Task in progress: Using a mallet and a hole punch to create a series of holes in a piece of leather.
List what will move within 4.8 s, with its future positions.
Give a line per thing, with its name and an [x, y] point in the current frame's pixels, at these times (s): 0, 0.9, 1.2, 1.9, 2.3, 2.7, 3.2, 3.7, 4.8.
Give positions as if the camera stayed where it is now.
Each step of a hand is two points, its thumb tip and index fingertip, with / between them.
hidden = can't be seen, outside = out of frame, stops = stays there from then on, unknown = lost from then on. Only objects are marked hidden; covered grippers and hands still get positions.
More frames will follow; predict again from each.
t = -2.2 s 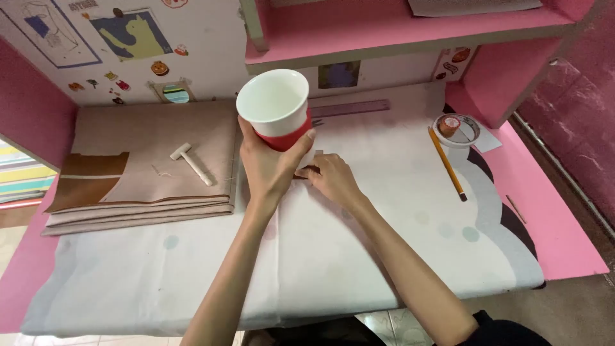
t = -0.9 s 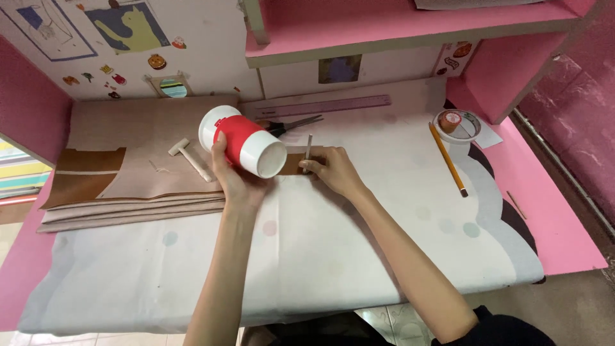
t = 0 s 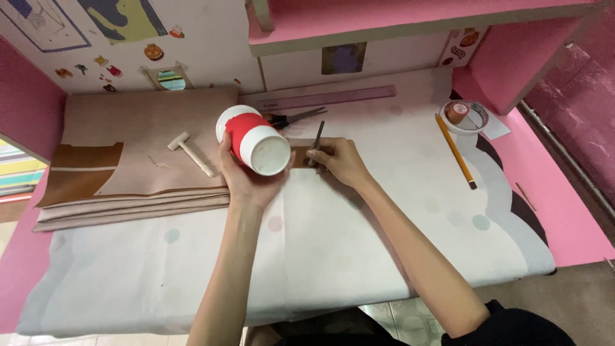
white cup with red sleeve: [253, 140] [255, 141] [255, 140] [254, 140] [255, 140] [255, 139] [256, 140] [255, 140] [243, 130]

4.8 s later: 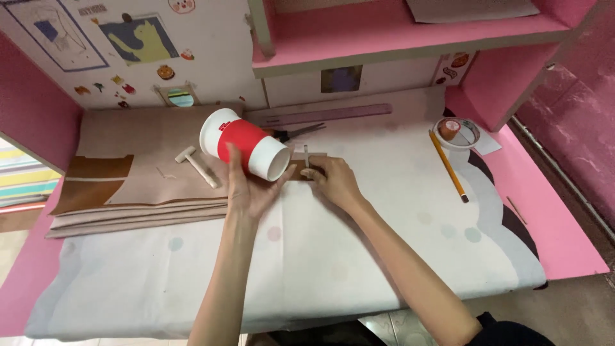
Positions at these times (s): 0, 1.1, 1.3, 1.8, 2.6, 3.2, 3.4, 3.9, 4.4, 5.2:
white cup with red sleeve: [246, 145] [277, 121] [275, 118] [277, 116] [279, 119] [283, 118] [276, 116] [285, 87] [304, 44] outside
metal hole punch: [307, 160] [304, 170] [305, 170] [305, 169] [305, 169] [306, 168] [306, 168] [307, 163] [318, 156] [318, 152]
left hand: [230, 136]/[265, 142] [318, 155]/[279, 118] [317, 153]/[278, 116] [321, 151]/[281, 116] [320, 153]/[282, 119] [324, 153]/[287, 116] [320, 149]/[278, 114] [330, 124]/[285, 86] [349, 89]/[295, 39] outside

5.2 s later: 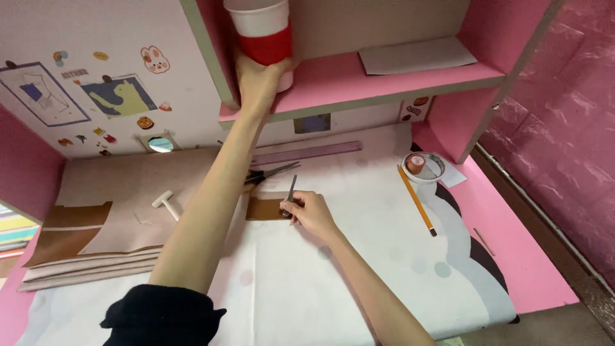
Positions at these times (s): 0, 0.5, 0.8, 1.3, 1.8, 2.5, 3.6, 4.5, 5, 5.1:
white cup with red sleeve: [263, 38] [250, 79] stops
small wooden mallet: [171, 209] [171, 209] [180, 204] [196, 197] [256, 219] [235, 209] [246, 209] [259, 210] stops
metal hole punch: [290, 193] [285, 197] [281, 200] [279, 202] stops
left hand: [295, 60]/[274, 48] [272, 115]/[251, 88] [189, 197]/[163, 198] [201, 222]/[204, 232] [256, 248]/[255, 263] [238, 247]/[239, 255] [246, 246]/[247, 257] [259, 247]/[257, 255] stops
right hand: [282, 203]/[283, 211] [279, 208]/[282, 214] [278, 210]/[283, 219] [274, 210]/[281, 220] [278, 215]/[276, 218] stops

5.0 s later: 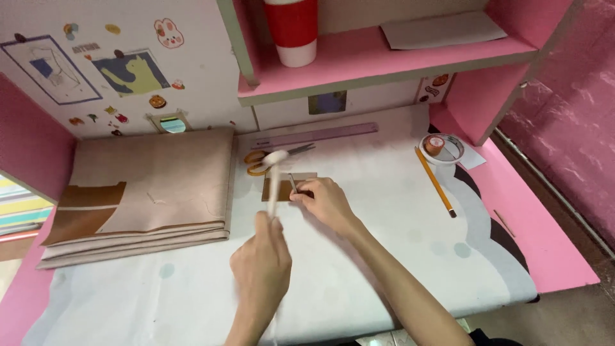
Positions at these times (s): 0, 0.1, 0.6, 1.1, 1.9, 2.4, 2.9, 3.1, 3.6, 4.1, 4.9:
small wooden mallet: [274, 186] [277, 189] [279, 189] [278, 192] [281, 188] [274, 194] [271, 191] [246, 179] [256, 160] [293, 163] [293, 160]
metal hole punch: [293, 185] [294, 185] [294, 185] [295, 184] [295, 186] [294, 184] [295, 184] [302, 182] [312, 176] stops
small brown leather piece: [286, 187] [286, 187] [286, 187] [286, 187] [286, 187] [286, 187] [286, 187] [286, 187] [286, 187] [295, 188] [303, 208]
left hand: [275, 226]/[272, 234] [274, 224]/[272, 235] [275, 224]/[270, 235] [276, 225]/[272, 240] [275, 224]/[272, 235] [270, 226]/[267, 236] [262, 224]/[266, 237] [242, 214]/[253, 229] [273, 199]/[265, 196] [293, 200]/[282, 198] [295, 191]/[284, 200]
right hand: [293, 195]/[293, 201] [293, 196]/[293, 199] [292, 196]/[291, 200] [291, 197]/[291, 198] [292, 198]/[291, 198] [292, 197]/[291, 199] [293, 197]/[291, 198] [295, 197]/[299, 199] [301, 186]/[302, 187] [303, 179]/[303, 180] [301, 177]/[302, 188]

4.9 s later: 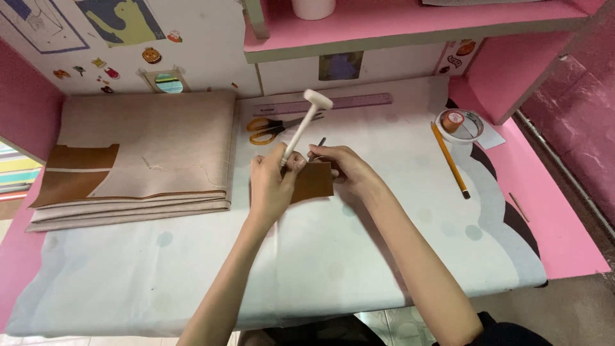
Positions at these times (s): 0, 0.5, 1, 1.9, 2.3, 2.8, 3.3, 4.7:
small wooden mallet: [302, 128] [279, 122] [303, 142] [303, 154] [296, 142] [303, 146] [299, 148] [294, 145]
metal hole punch: [316, 150] [315, 150] [320, 147] [327, 141] [326, 145] [326, 146] [310, 158] [309, 155]
small brown leather piece: [309, 181] [309, 185] [305, 156] [300, 171] [300, 171] [300, 171] [289, 174] [289, 174]
left hand: [302, 162]/[290, 171] [290, 159]/[285, 161] [286, 163]/[287, 169] [295, 188]/[285, 182] [296, 178]/[284, 176] [303, 186]/[285, 177] [307, 186]/[285, 177] [296, 182]/[281, 177]
right hand: [309, 147]/[309, 160] [308, 148]/[309, 160] [301, 141]/[301, 145] [319, 147]/[318, 151] [319, 144]/[318, 157] [319, 145]/[319, 158] [307, 150]/[304, 159] [304, 166]/[304, 167]

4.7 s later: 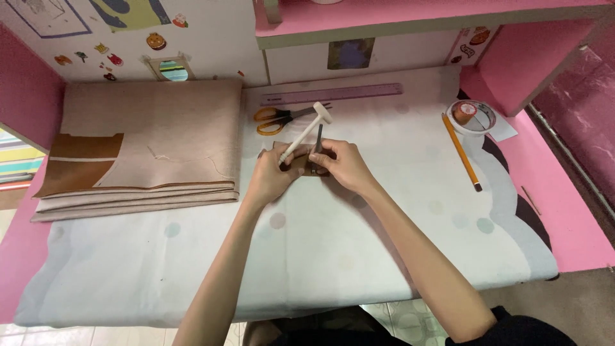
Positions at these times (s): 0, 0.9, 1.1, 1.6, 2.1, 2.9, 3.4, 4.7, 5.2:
small wooden mallet: [304, 135] [303, 135] [303, 135] [292, 148] [300, 168] [294, 154] [283, 160] [276, 157] [288, 153]
metal hole punch: [318, 144] [316, 152] [314, 151] [309, 152] [309, 161] [308, 160] stops
left hand: [305, 172]/[291, 167] [304, 173]/[291, 169] [307, 173]/[292, 168] [280, 181]/[282, 194] [278, 193]/[278, 213] [273, 191]/[286, 213] [275, 208]/[285, 221] [267, 203]/[281, 215] [279, 207]/[293, 227]
right hand: [313, 155]/[312, 157] [308, 160]/[316, 167] [307, 161]/[313, 167] [305, 162]/[314, 171] [302, 170]/[310, 172] [306, 173]/[305, 172] stops

